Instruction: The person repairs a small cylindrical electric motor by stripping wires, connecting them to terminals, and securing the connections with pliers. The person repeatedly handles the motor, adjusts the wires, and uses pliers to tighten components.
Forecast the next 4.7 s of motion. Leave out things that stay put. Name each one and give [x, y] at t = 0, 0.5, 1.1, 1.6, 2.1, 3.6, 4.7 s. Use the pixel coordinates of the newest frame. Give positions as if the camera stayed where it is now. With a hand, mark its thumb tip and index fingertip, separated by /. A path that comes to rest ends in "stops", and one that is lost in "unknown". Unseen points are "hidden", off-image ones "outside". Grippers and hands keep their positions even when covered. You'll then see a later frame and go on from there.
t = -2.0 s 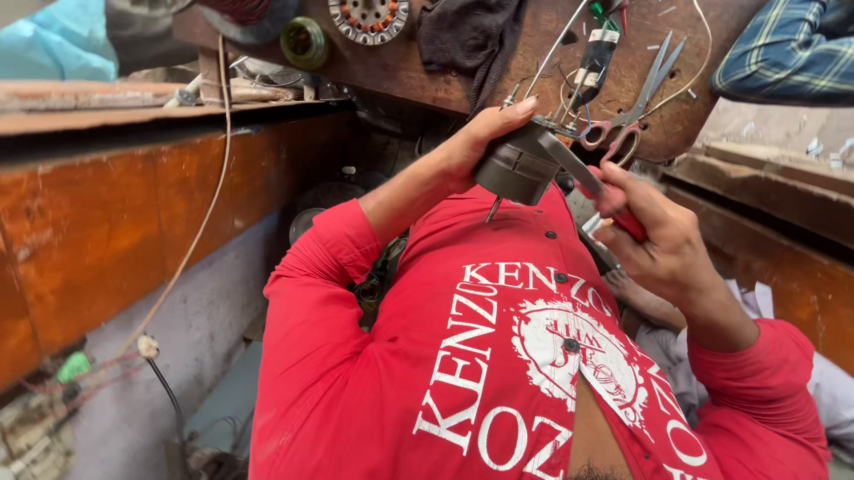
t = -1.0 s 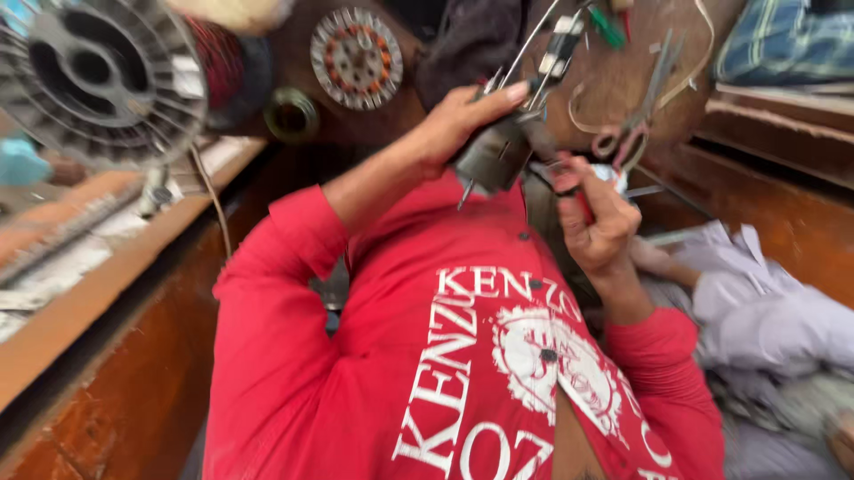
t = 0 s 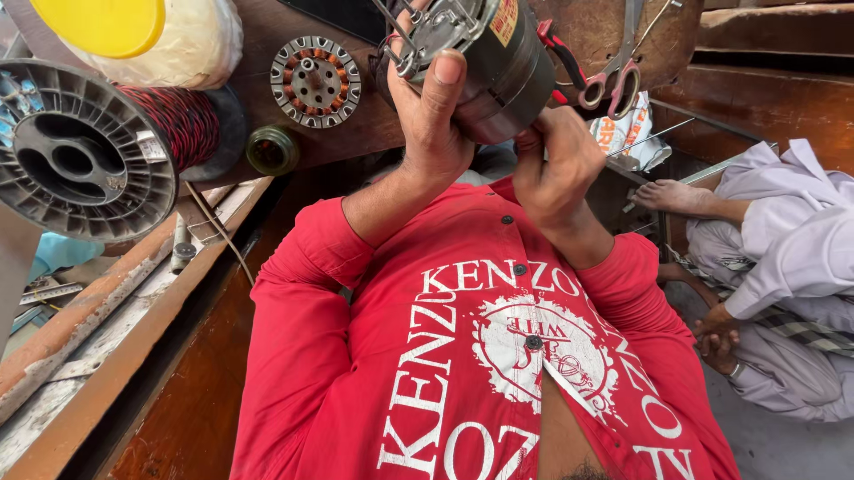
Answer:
cylindrical electric motor: [483, 67] [491, 71] [509, 98] [524, 86] [511, 75] [476, 47] [466, 27]
red-handled pliers: [559, 56] [559, 56] [559, 56] [559, 56] [559, 56] [559, 56] [638, 39]
left hand: [442, 71]/[442, 9] [486, 81]/[454, 5] [491, 160]/[506, 30] [513, 143]/[500, 42] [533, 129]/[503, 33] [448, 79]/[484, 13] [484, 63]/outside
right hand: [524, 115]/[529, 106] [526, 130]/[514, 132] [535, 162]/[528, 181] [539, 147]/[528, 159] [527, 143]/[518, 156] [559, 69]/[566, 49] [609, 105]/[594, 76]

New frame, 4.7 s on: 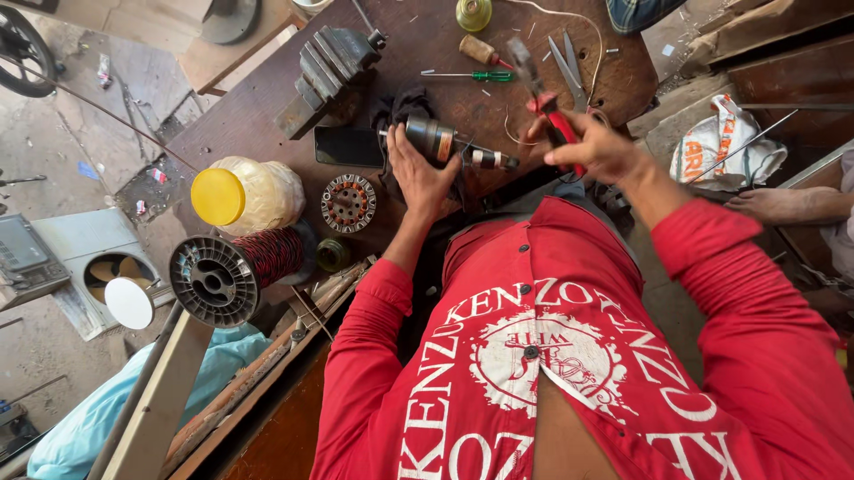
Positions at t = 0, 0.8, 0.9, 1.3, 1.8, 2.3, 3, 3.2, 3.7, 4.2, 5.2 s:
red-handled pliers: [544, 104] [501, 154] [503, 147] [503, 149] [501, 152] [502, 155] [524, 108] [529, 113] [529, 113] [529, 113] [499, 164]
left hand: [457, 156]/[397, 125] [459, 167]/[394, 135] [459, 164]/[395, 134] [457, 161]/[398, 134] [451, 164]/[397, 137] [449, 164]/[396, 138] stops
right hand: [550, 157]/[534, 139] [538, 177]/[510, 150] [540, 173]/[515, 146] [538, 178]/[515, 152] [535, 178]/[514, 155] [535, 174]/[525, 159] [510, 145]/[510, 120] [464, 145]/[464, 139] [459, 148]/[462, 140] [462, 145]/[466, 134] [531, 193]/[510, 164]

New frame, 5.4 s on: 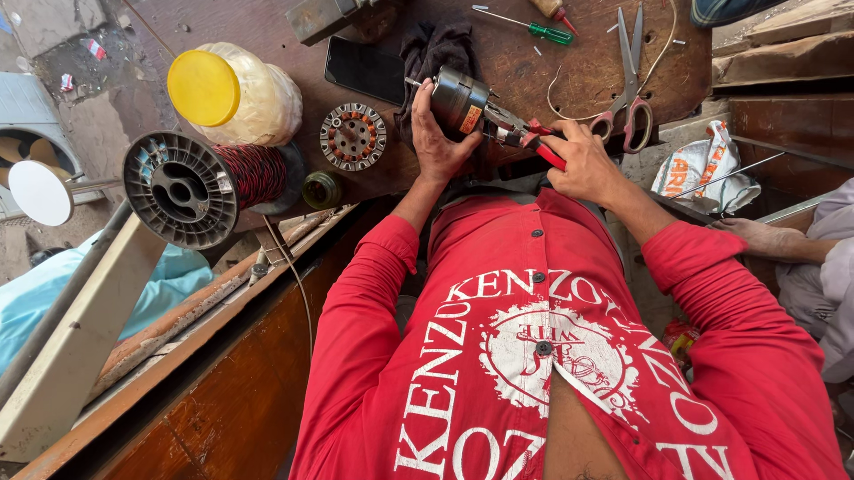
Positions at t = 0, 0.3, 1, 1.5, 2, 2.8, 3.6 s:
cylindrical electric motor: [459, 101] [459, 101] [442, 136] [448, 126] [450, 120] stops
left hand: [478, 124]/[429, 80] [479, 123]/[429, 80] [463, 162]/[411, 117] [471, 152]/[416, 110] [476, 152]/[415, 104] [476, 149]/[417, 105] [471, 146]/[415, 100]
right hand: [557, 171]/[537, 138] [556, 155]/[546, 141] [565, 180]/[555, 145] [556, 176]/[543, 150] [565, 180]/[551, 150] [565, 158]/[563, 147] [566, 165]/[558, 150]

